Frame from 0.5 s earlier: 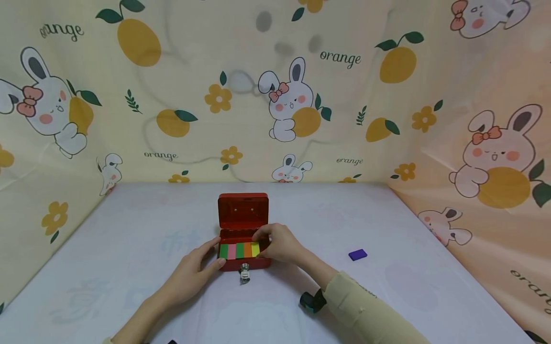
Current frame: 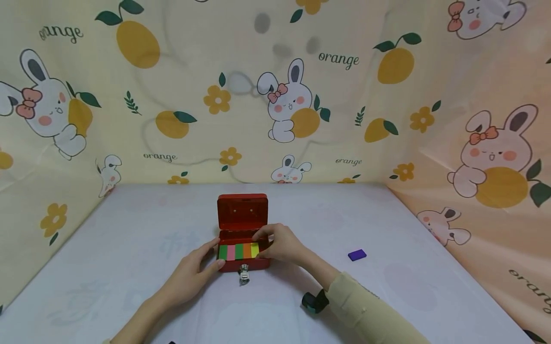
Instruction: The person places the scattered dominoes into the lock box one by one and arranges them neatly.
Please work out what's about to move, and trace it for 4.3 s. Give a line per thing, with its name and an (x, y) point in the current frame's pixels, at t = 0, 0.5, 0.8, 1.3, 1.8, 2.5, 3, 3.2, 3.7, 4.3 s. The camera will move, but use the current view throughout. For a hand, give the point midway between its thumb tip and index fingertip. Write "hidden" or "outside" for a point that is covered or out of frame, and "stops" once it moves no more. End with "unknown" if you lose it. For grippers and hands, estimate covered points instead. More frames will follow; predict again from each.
right hand: (260, 248) (264, 244) (275, 236) (307, 231) (351, 231) (362, 248) (358, 249) (360, 248) (359, 251) (356, 253)

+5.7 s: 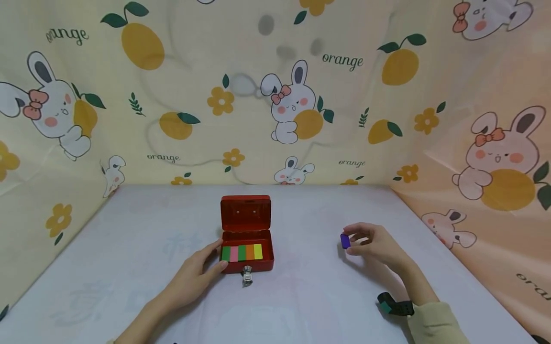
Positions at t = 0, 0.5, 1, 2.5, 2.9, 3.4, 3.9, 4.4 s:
purple domino: (345, 241) (321, 239) (299, 237) (264, 246) (262, 247) stops
right hand: (350, 240) (325, 238) (304, 237) (267, 245) stops

